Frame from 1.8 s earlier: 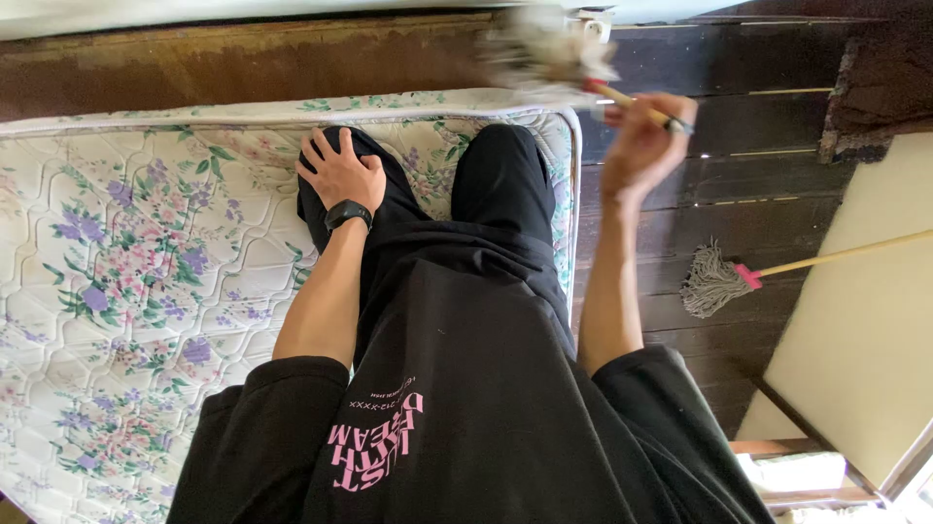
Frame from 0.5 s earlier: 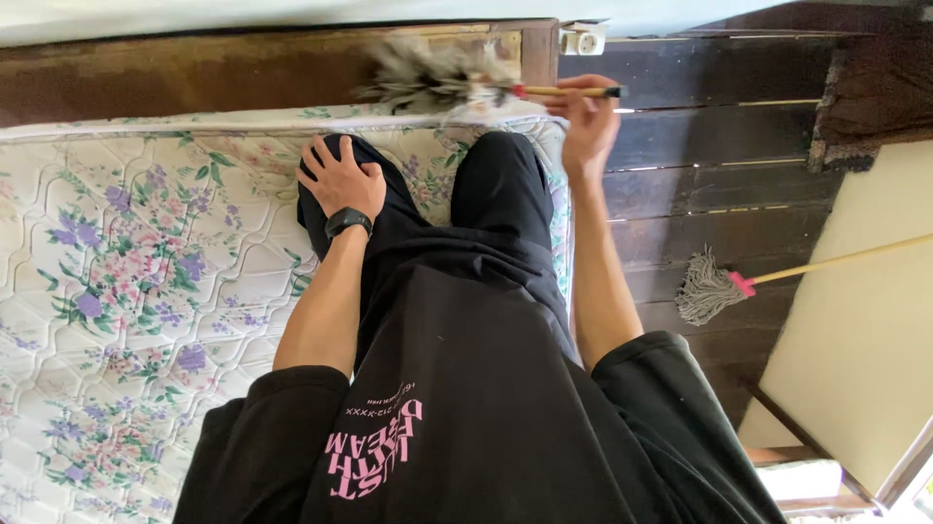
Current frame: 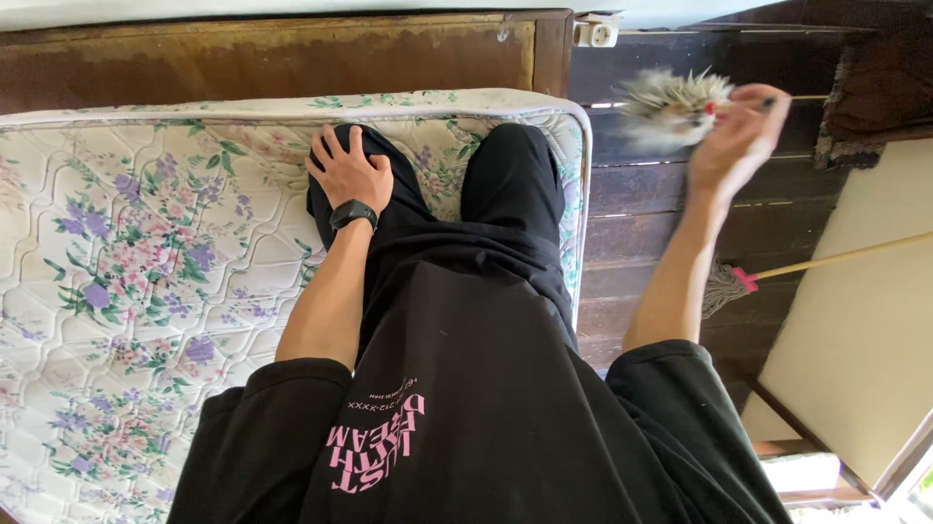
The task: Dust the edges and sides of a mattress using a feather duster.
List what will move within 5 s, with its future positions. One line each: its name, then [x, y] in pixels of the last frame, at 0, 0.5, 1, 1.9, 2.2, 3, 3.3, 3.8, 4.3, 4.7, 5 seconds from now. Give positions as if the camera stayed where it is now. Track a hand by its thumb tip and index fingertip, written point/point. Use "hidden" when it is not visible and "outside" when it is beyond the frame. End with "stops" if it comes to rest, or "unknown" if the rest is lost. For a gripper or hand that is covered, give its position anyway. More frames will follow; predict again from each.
feather duster with wooden handle: [692, 108] [441, 74] [353, 86] [310, 74] [426, 56] [476, 68] [599, 76] [658, 80] [404, 71] [605, 94] [693, 96]
right hand: [744, 107]/[739, 95] [490, 96]/[485, 86] [454, 95]/[440, 97] [407, 83]/[403, 84] [498, 92]/[512, 85] [554, 84]/[560, 80] [680, 113]/[689, 111] [631, 111]/[638, 117] [497, 86]/[492, 82] [695, 120]/[692, 121] [706, 110]/[703, 114]

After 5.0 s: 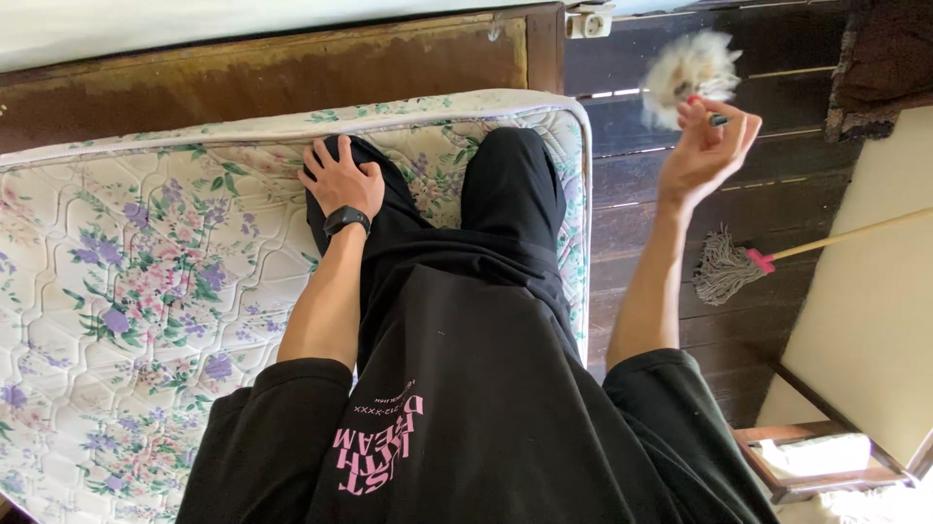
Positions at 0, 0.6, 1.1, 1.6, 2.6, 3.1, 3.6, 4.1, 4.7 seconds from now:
feather duster with wooden handle: [691, 87] [627, 107] [736, 114] [584, 47] [524, 100] [480, 92] [636, 84] [584, 84] [667, 74]
left hand: [362, 165]/[343, 140] [365, 170]/[347, 144] [372, 163]/[352, 141] [376, 164]/[357, 144] [371, 199]/[363, 177] [355, 182]/[351, 166] [356, 177]/[348, 160] stops
right hand: [705, 101]/[702, 104] [725, 142]/[728, 140] [728, 113]/[732, 123] [678, 69]/[682, 62] [641, 115]/[619, 109] [559, 114]/[572, 105] [690, 116]/[689, 113] [698, 91]/[691, 89] [718, 112]/[709, 103]

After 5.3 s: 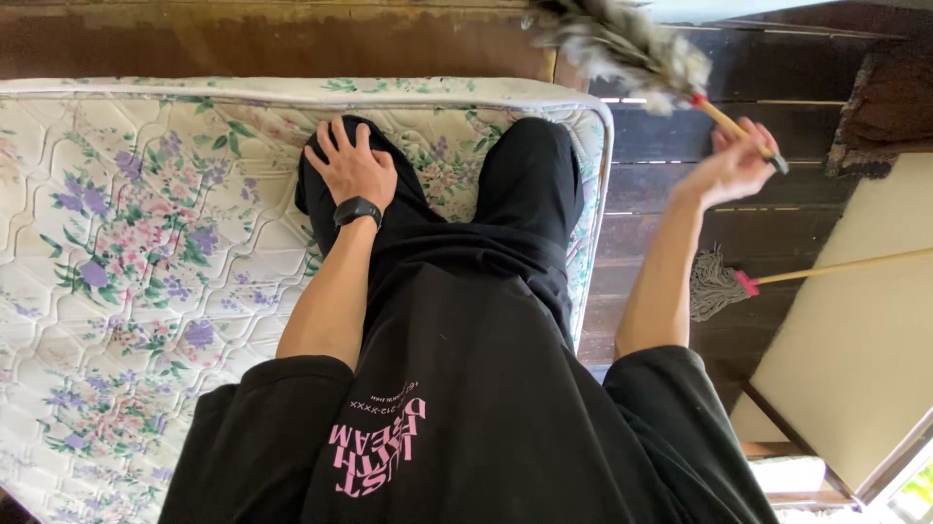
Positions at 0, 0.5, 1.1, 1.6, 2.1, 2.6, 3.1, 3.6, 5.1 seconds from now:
feather duster with wooden handle: [668, 80] [539, 75] [248, 75] [570, 98] [358, 57] [687, 109] [547, 62] [677, 120] [648, 86]
left hand: [371, 153]/[365, 133] [364, 159]/[362, 139] [347, 161]/[345, 136] [342, 157]/[347, 137] [342, 152]/[346, 131] [348, 153]/[350, 134] [360, 153]/[354, 132] [361, 152]/[355, 132] [366, 149]/[358, 127]
right hand: [762, 135]/[756, 129] [623, 108]/[611, 103] [338, 87]/[328, 89] [672, 141]/[660, 137] [465, 79]/[456, 78] [753, 181]/[738, 178] [672, 96]/[653, 93] [791, 156]/[776, 155] [722, 145]/[713, 133]

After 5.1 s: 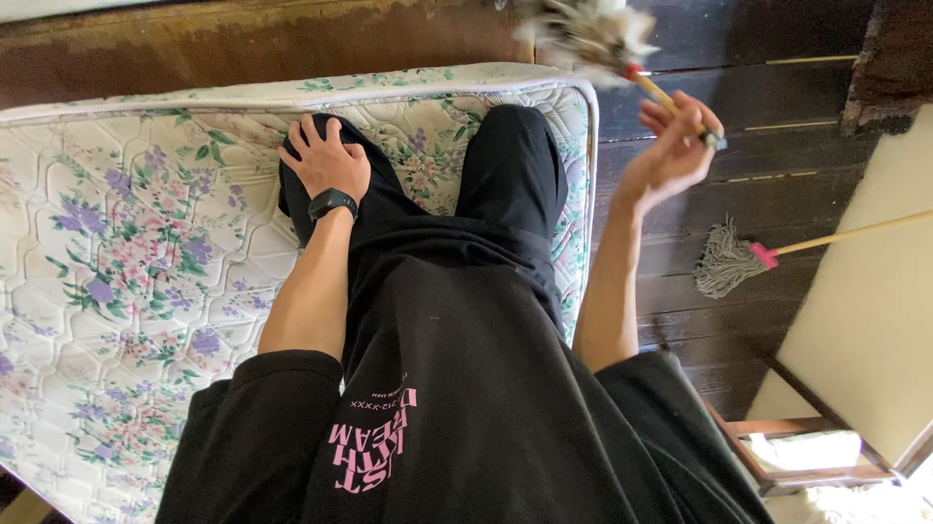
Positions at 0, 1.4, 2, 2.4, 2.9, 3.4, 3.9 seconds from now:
feather duster with wooden handle: [615, 58] [663, 266] [661, 262] [614, 268] [618, 331] [578, 304] [603, 300]
left hand: [347, 150]/[337, 129] [435, 179]/[450, 176] [551, 155]/[572, 146] [496, 130]/[516, 121] [500, 104]/[505, 106] [500, 80]/[502, 83] [546, 166]/[578, 129]
right hand: [696, 112]/[688, 101] [596, 310]/[601, 308] [599, 303]/[590, 297] [544, 302]/[538, 309] [559, 339]/[552, 332] [534, 325]/[534, 313] [547, 332]/[549, 325]

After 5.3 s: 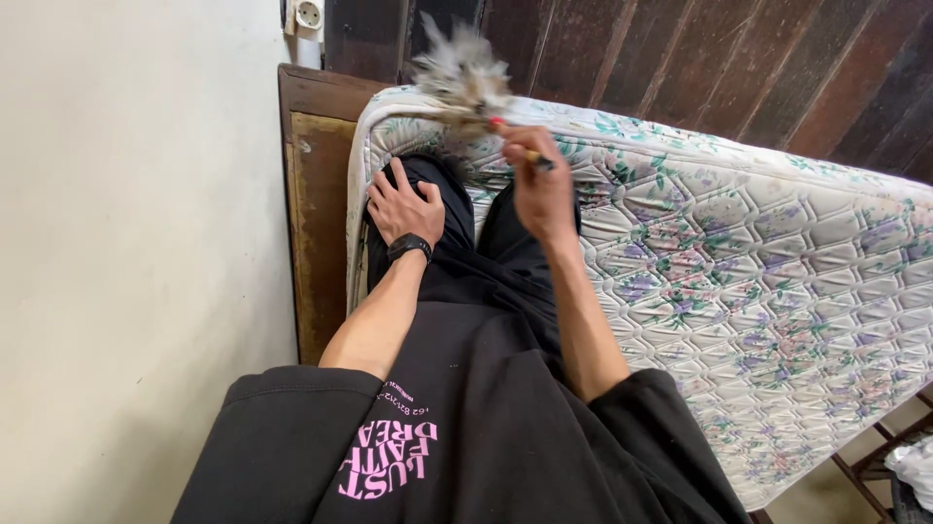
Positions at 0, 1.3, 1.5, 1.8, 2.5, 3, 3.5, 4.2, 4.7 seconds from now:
feather duster with wooden handle: [481, 105] [621, 91] [501, 60] [397, 104] [492, 69] [450, 98] [604, 85] [567, 124] [529, 62]
right hand: [511, 142]/[504, 153] [596, 122]/[586, 116] [515, 97]/[499, 89] [449, 116]/[435, 116] [491, 113]/[486, 108] [515, 117]/[506, 115] [576, 132]/[566, 124] [615, 142]/[604, 144] [539, 112]/[526, 103]

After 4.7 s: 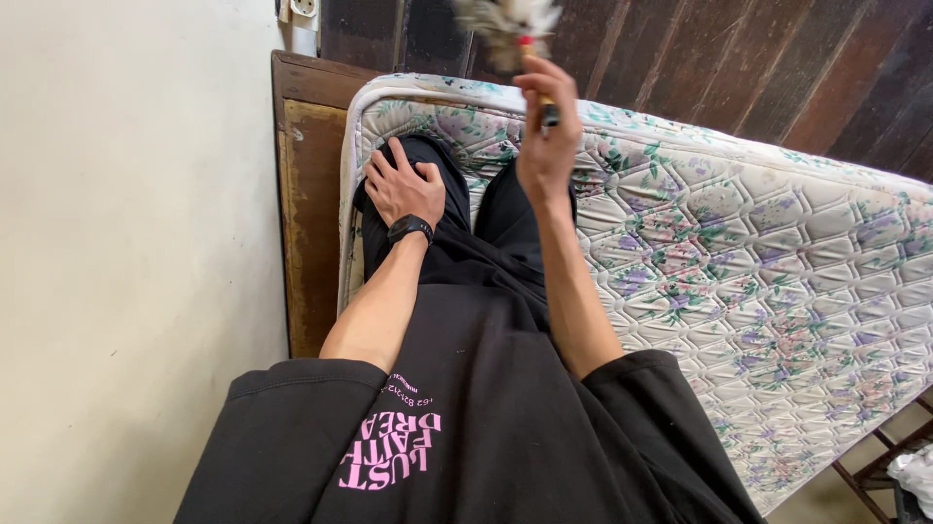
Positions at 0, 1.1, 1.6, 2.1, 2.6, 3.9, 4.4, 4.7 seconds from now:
feather duster with wooden handle: [520, 38] [435, 86] [584, 138] [549, 102] [590, 109] [545, 75] [432, 117] [560, 160]
left hand: [418, 166]/[391, 142] [418, 167]/[392, 141] [439, 187]/[405, 150] [449, 212]/[425, 169] [449, 198]/[423, 153] [435, 189]/[414, 144] [429, 189]/[413, 145] [425, 189]/[410, 144]
right hand: [531, 90]/[518, 80] [476, 139]/[465, 140] [615, 156]/[602, 157] [565, 135]/[558, 137] [629, 133]/[623, 133] [549, 74]/[549, 78] [512, 133]/[502, 127] [624, 171]/[620, 167]

